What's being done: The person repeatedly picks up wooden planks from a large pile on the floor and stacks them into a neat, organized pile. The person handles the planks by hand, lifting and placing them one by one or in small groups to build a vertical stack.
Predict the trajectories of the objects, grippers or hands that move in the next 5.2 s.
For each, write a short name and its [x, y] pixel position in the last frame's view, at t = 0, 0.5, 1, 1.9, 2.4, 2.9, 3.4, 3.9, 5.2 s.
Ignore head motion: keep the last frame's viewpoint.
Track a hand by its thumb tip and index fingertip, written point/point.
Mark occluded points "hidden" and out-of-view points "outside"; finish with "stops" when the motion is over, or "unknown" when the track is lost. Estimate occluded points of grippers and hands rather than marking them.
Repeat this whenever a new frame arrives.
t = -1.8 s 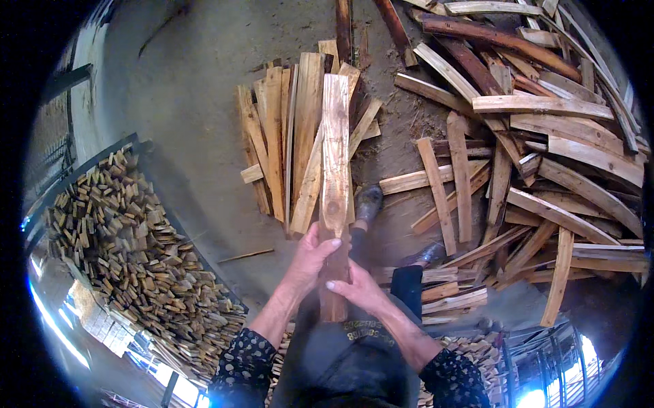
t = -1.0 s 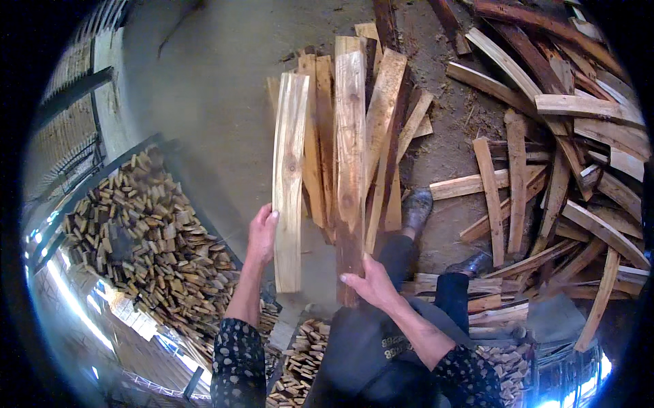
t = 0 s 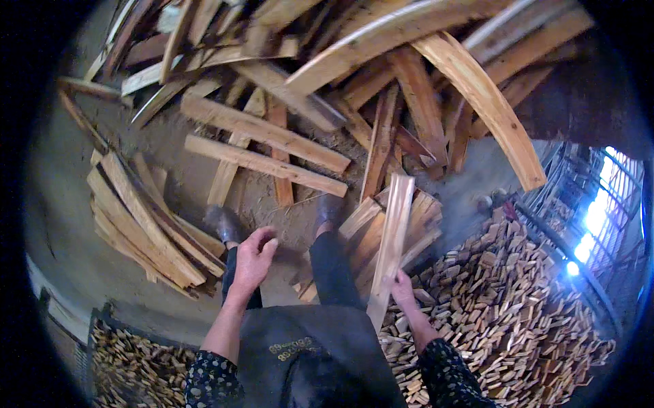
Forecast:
plank with a dark brown end: [391, 248] [371, 210] stops
narrow bark-edged plank: [381, 143] [385, 131] [380, 136] [366, 151] stops
long golden plank: [485, 102] [485, 102] [485, 102] [485, 102] [412, 121] [391, 261] [419, 219] stops
wide orange-brown plank: hidden hidden hidden hidden hidden [404, 124] [411, 144] [384, 138] [439, 212]
left hand: [273, 241]/[273, 230] [281, 187]/[279, 182] [260, 167]/[255, 159] [361, 155]/[349, 140] [377, 170]/[375, 165] [372, 111]/[361, 110] [373, 111]/[366, 109] [370, 130]/[369, 125] [398, 203]/[393, 198]
right hand: [387, 275]/[390, 264] [363, 153]/[391, 146] [364, 169]/[384, 159] [359, 148]/[367, 128] [418, 142]/[425, 141] [387, 302]/[386, 301] [413, 219]/[414, 212] [425, 181]/[432, 160] [413, 297]/[407, 289]

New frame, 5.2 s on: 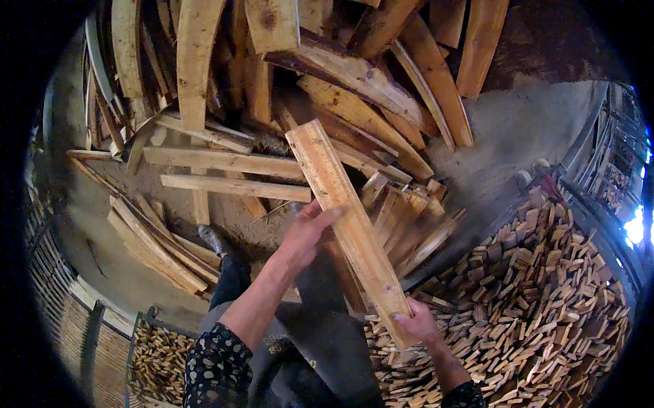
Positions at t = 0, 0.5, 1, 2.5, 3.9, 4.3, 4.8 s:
wide orange-brown plank: [349, 233] [385, 279] [385, 279] [385, 279] hidden hidden hidden
bundle of orange-brown planks: hidden hidden hidden [341, 246] [309, 220] [308, 229] [324, 251]
left hand: [340, 211]/[342, 203] [362, 266]/[357, 251] [284, 239]/[287, 232] [315, 252]/[313, 242] [280, 232]/[293, 229] [286, 242]/[295, 236] [318, 297]/[307, 265]
right hand: [393, 317]/[392, 305] [390, 306]/[391, 298] [378, 94]/[368, 91] [357, 280]/[378, 268] [307, 278]/[327, 268] [304, 278]/[323, 262] [325, 293]/[331, 271]

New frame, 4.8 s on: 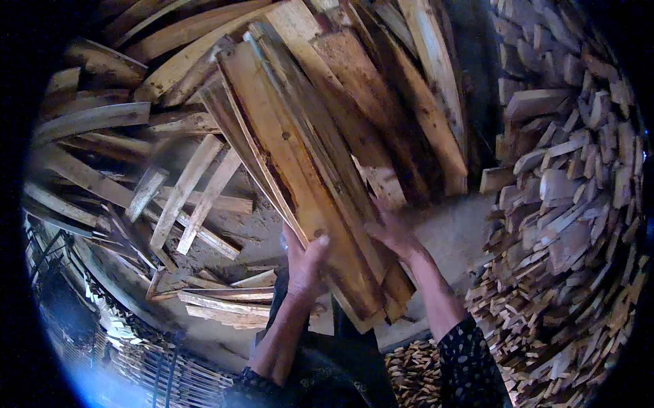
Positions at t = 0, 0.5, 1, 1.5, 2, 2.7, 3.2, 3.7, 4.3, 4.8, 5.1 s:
bundle of orange-brown planks: [301, 178] [329, 343] [294, 301] [241, 354] hidden hidden hidden hidden hidden hidden hidden
bundle of mixed pale and brown planks: hidden [351, 150] [351, 150] [351, 150] [351, 150] [351, 150] [351, 150] [351, 150] [351, 150] [349, 164] [320, 134]
left hand: [323, 241]/[301, 211] [336, 396]/[310, 353] [275, 320]/[274, 292] [325, 387]/[317, 313] unknown
right hand: [360, 227]/[369, 195] [386, 390]/[387, 328] [329, 327]/[334, 291] outside/[385, 303] unknown

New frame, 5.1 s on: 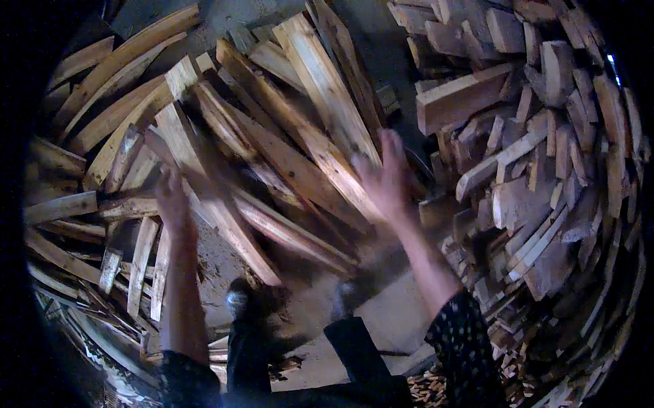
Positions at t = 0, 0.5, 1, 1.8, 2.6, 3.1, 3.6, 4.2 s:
bundle of mixed pale and brown planks: [240, 199] [234, 194] [257, 181] [233, 200] [218, 221] [224, 224] [234, 235] [240, 294]
left hand: [176, 170]/[173, 170] [221, 225]/[214, 222] [238, 221]/[237, 211] [202, 259]/[217, 249] [220, 284]/[234, 266] [204, 292]/[217, 277] [216, 309]/[227, 288] [264, 393]/[257, 359]
right hand: [359, 157]/[382, 133] [371, 128]/[388, 113] [306, 204]/[326, 148] [251, 308]/[254, 284] [264, 277]/[278, 238] [255, 279]/[270, 249] [268, 281]/[278, 251] [295, 351]/[300, 321]

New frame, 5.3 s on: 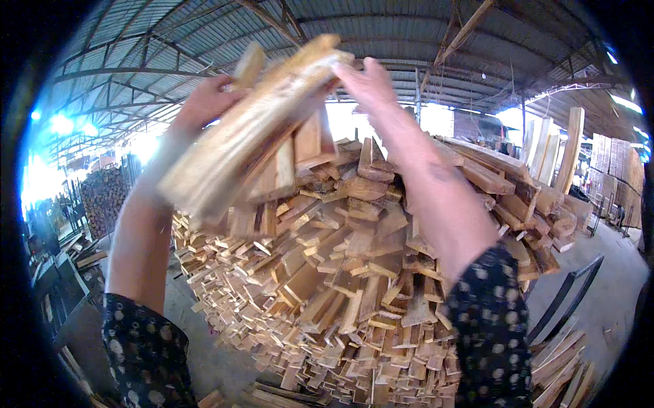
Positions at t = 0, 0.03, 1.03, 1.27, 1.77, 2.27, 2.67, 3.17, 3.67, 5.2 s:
bundle of mixed pale and brown planks: [261, 133] [267, 129] [279, 149] [304, 155] hidden hidden hidden hidden hidden hidden
left hand: [230, 94]/[223, 86] [238, 98]/[233, 89] [252, 141]/[250, 125] [199, 180]/[187, 152] unknown
right hand: [324, 69]/[342, 67] [333, 74]/[350, 69] [287, 172]/[261, 131] [337, 171]/[335, 132] unknown

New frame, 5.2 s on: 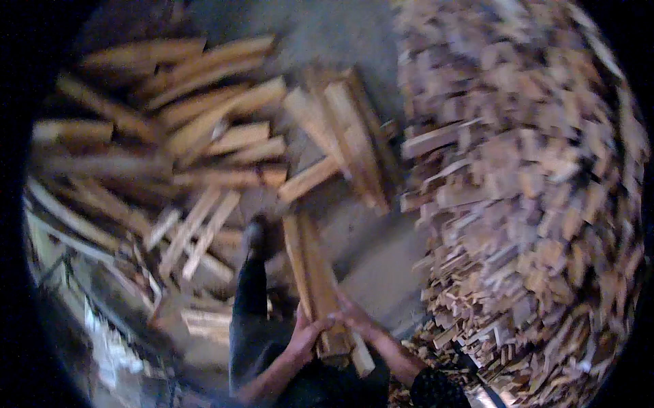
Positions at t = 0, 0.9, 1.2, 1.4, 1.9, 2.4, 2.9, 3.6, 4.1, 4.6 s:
bundle of long planks: [345, 138] [345, 138] [345, 138] [345, 138] [345, 138] [345, 138] [345, 138] [343, 145] [339, 153] [314, 172]

